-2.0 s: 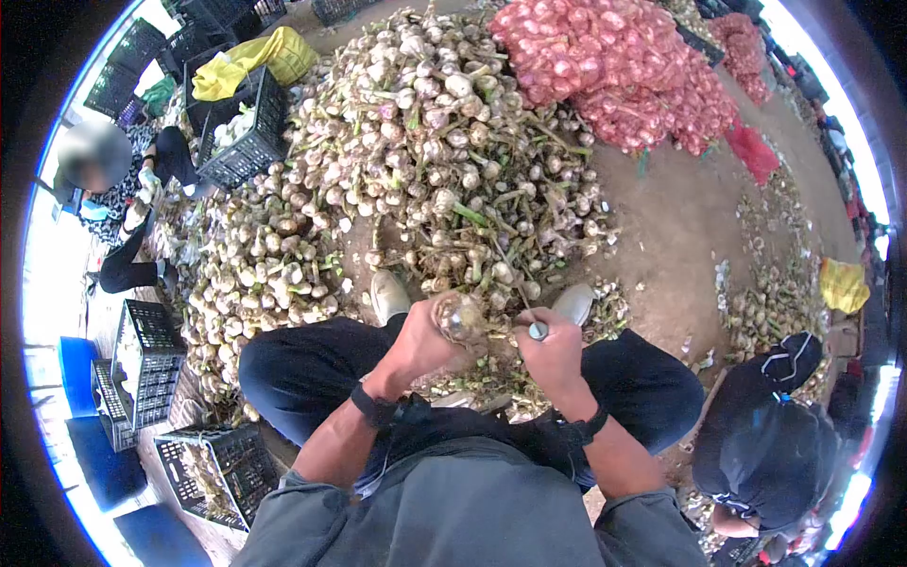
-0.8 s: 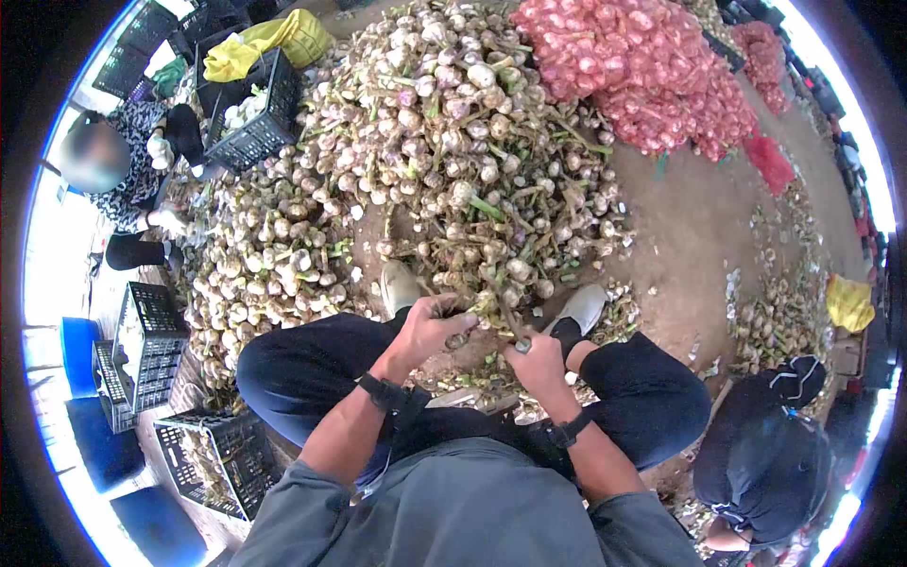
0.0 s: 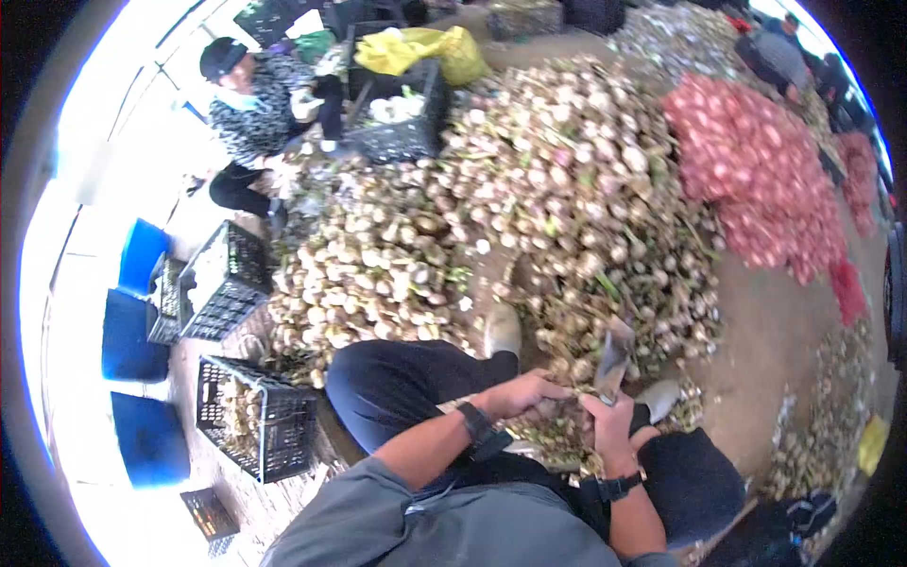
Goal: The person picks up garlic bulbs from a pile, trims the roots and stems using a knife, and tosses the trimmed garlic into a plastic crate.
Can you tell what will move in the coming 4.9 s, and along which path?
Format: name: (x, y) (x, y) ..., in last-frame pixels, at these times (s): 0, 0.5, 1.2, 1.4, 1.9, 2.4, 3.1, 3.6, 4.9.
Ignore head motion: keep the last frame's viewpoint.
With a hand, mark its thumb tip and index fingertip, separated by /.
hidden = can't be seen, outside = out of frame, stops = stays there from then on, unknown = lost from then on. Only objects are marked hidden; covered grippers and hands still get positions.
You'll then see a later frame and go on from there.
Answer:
broad-bladed knife: (611, 366) (627, 368) (635, 357) (640, 349) (653, 358) (574, 409) (609, 395) (652, 370) (647, 363)
brownish garlic bulb: (543, 404) (351, 268) hidden hidden hidden hidden hidden hidden hidden
garlic bulb with dry stem: hidden hidden hidden (522, 293) (577, 341) (579, 386) (571, 397) (606, 387) hidden
left hand: (571, 392)/(575, 399) (338, 285)/(359, 273) (509, 297)/(511, 281) (526, 303)/(517, 286) (580, 331)/(586, 339) (585, 415)/(589, 384) (586, 420)/(584, 391) (604, 392)/(605, 355) (519, 268)/(520, 270)
right hand: (584, 397)/(586, 396) (593, 394)/(600, 394) (605, 384)/(608, 380) (612, 371)/(613, 370) (638, 380)/(627, 385) (595, 439)/(609, 429) (620, 421)/(629, 410) (621, 394)/(611, 379) (619, 387)/(621, 389)

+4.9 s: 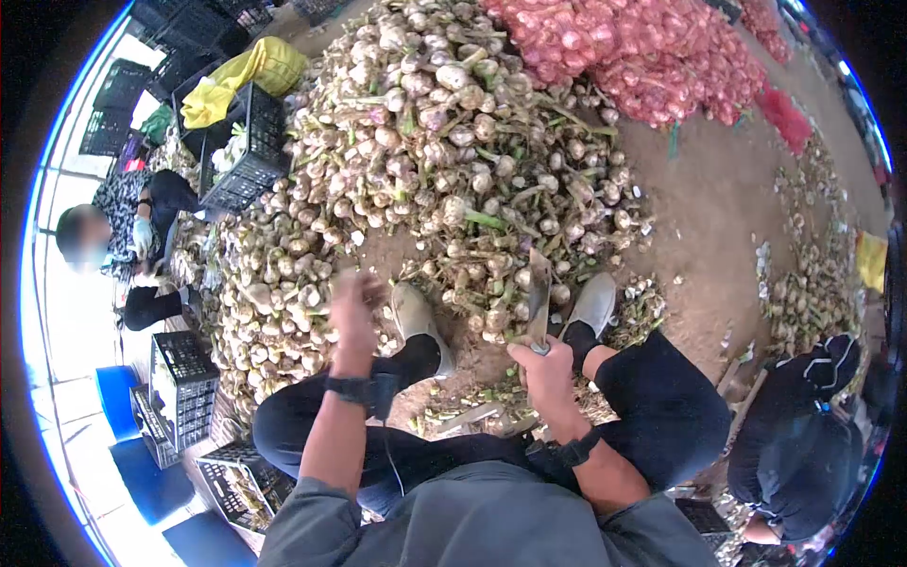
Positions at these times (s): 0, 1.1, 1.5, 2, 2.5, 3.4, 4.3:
broad-bladed knife: (539, 305) (583, 295) (506, 364) (483, 391) (540, 341) (487, 390) (482, 382)
garlic bulb with bright green stem: (452, 211) (489, 299) (487, 352) (483, 345) (481, 375) (474, 368) (463, 374)
left hand: (351, 269)/(361, 266) (474, 337)/(487, 294) (510, 380)/(504, 337) (495, 378)/(493, 345) (497, 395)/(496, 366) (491, 398)/(488, 377) (464, 364)/(482, 334)
right hand: (513, 346)/(518, 346) (549, 331)/(544, 338) (512, 395)/(528, 381) (516, 412)/(532, 395) (553, 374)/(565, 365) (524, 404)/(536, 392) (479, 402)/(493, 375)

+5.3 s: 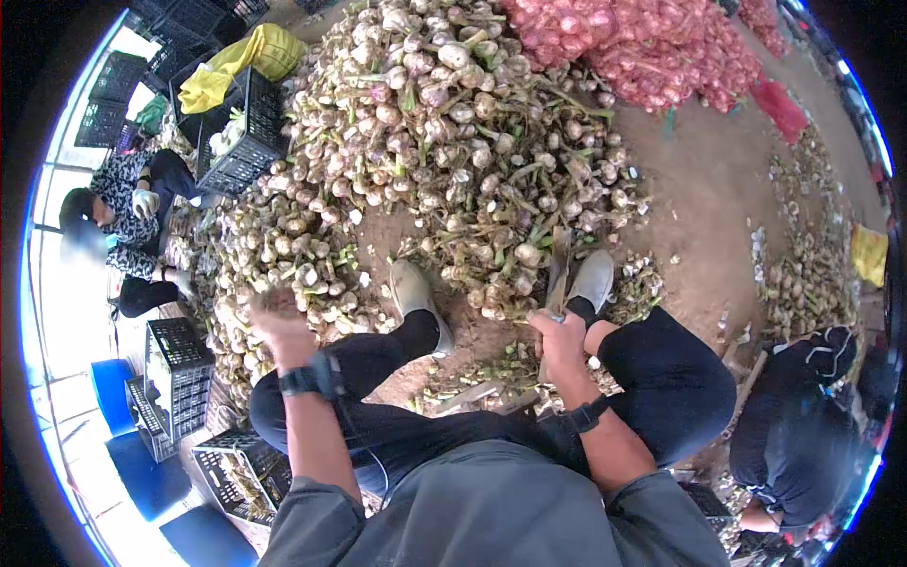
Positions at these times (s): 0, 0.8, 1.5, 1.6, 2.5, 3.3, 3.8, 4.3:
broad-bladed knife: (557, 281) (562, 261) (484, 346) (480, 341) (459, 355) (537, 294) (542, 295) (487, 332)
large pale garlic bulb: hidden (503, 266) (478, 316) (478, 316) (463, 325) (450, 350) (491, 339) (465, 348)
left hand: (250, 293)/(268, 281) (465, 324)/(469, 299) (493, 346)/(490, 323) (491, 336)/(491, 315) (476, 340)/(467, 313) (472, 359)/(464, 338) (481, 319)/(475, 274) (466, 330)/(479, 312)
right hand: (533, 315)/(537, 323) (545, 280)/(540, 295) (511, 371)/(521, 355) (507, 372)/(522, 355) (489, 382)/(496, 363) (546, 330)/(559, 316) (508, 343)/(505, 339) (494, 359)/(500, 342)

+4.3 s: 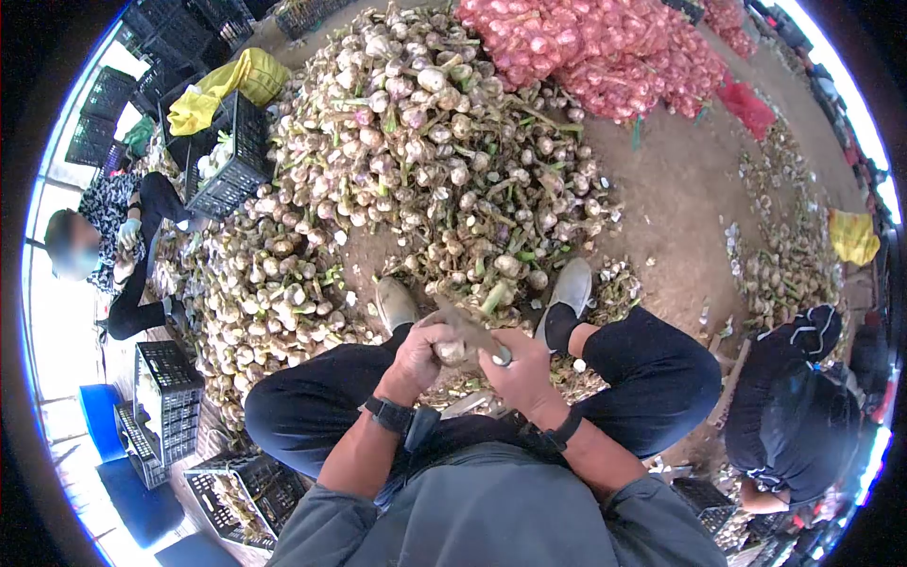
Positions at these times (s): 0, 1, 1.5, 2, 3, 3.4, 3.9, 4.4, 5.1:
broad-bladed knife: (473, 330) (490, 325) (500, 334) (517, 327) (574, 282) (563, 283) (563, 280) (516, 290) (472, 352)
large pale garlic bulb: (453, 347) (438, 341) (438, 345) (419, 325) hidden hidden hidden hidden hidden
round garlic bulb with stem: hidden hidden hidden hidden hidden hidden (496, 303) (495, 317) (464, 331)
left hand: (454, 329)/(465, 313) (448, 327)/(458, 306) (454, 334)/(455, 320) (435, 310)/(434, 294) (483, 296)/(478, 313) (478, 299)/(463, 288) (497, 314)/(485, 301) (497, 338)/(497, 304) (493, 356)/(490, 328)
right hand: (481, 355)/(486, 338) (505, 343)/(518, 344) (512, 358)/(525, 354) (527, 354)/(538, 355) (549, 302)/(552, 307) (541, 303)/(545, 308) (544, 306)/(546, 309) (516, 317)/(512, 327) (501, 374)/(511, 362)

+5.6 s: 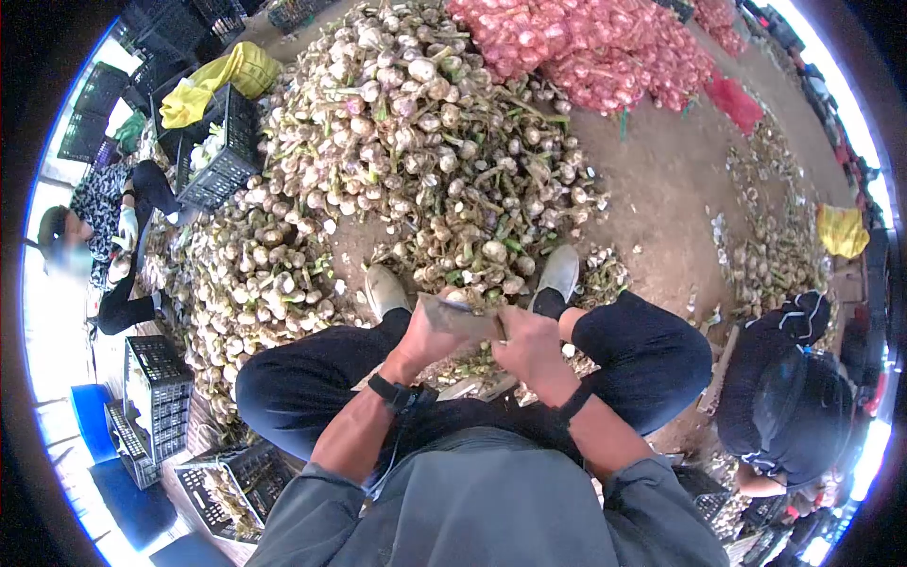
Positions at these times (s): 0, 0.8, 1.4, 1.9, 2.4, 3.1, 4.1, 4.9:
broad-bladed knife: (465, 322) (514, 270) (452, 339) (511, 271) (475, 301) (505, 304) (530, 255) (475, 274)
round garlic bulb with stem: (455, 305) (457, 307) (449, 314) (479, 313) (456, 314) (410, 284) hidden hidden
small garlic bulb: hidden hidden hidden hidden hidden hidden (461, 274) (190, 507)
left hand: (475, 337)/(472, 310) (481, 321)/(464, 289) (450, 350)/(459, 302) (492, 344)/(483, 292) (468, 306)/(471, 281) (432, 279)/(427, 264) (446, 282)/(449, 283) (188, 495)/(189, 501)
right hand: (492, 341)/(502, 330) (497, 306)/(492, 315) (489, 349)/(503, 333) (497, 305)/(490, 311) (480, 325)/(484, 304) (505, 319)/(518, 319) (508, 279)/(511, 287) (460, 318)/(463, 313)

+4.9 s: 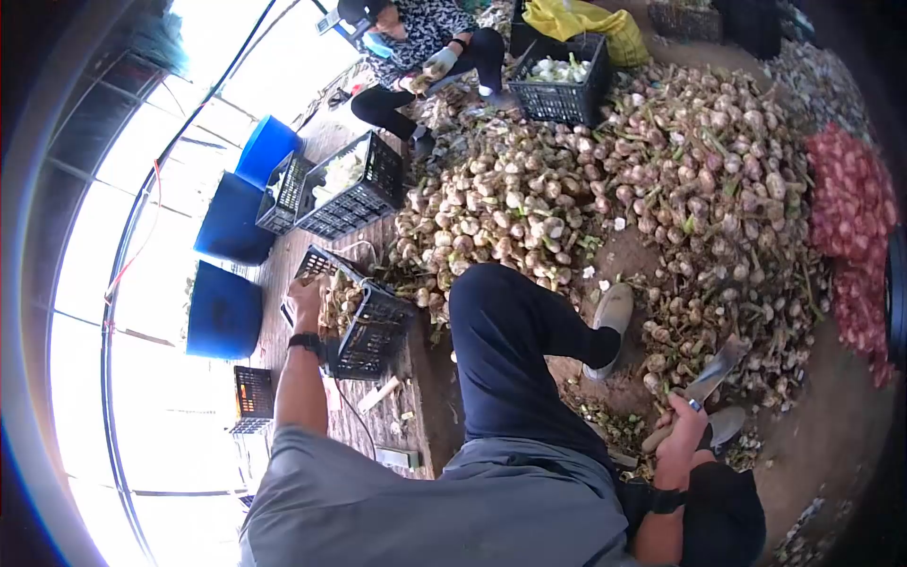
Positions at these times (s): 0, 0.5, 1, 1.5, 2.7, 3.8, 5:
broad-bladed knife: (711, 377) (736, 405) (744, 412) (743, 409) (698, 413) (693, 409) (697, 395)
garlic bulb with greenish stem: hidden hidden (661, 350) (686, 343) (683, 377) (688, 368) (681, 348)
left hand: (318, 278)/(311, 281) (641, 301)/(646, 286) (666, 365)/(656, 345) (692, 361)/(690, 333) (677, 419)/(697, 390) (689, 399)/(700, 363) (694, 364)/(695, 358)
right hand: (675, 394)/(678, 393) (706, 401)/(710, 404) (721, 411)/(722, 411) (714, 407)/(716, 408) (709, 417)/(717, 412) (696, 416)/(705, 415) (676, 425)/(684, 426)

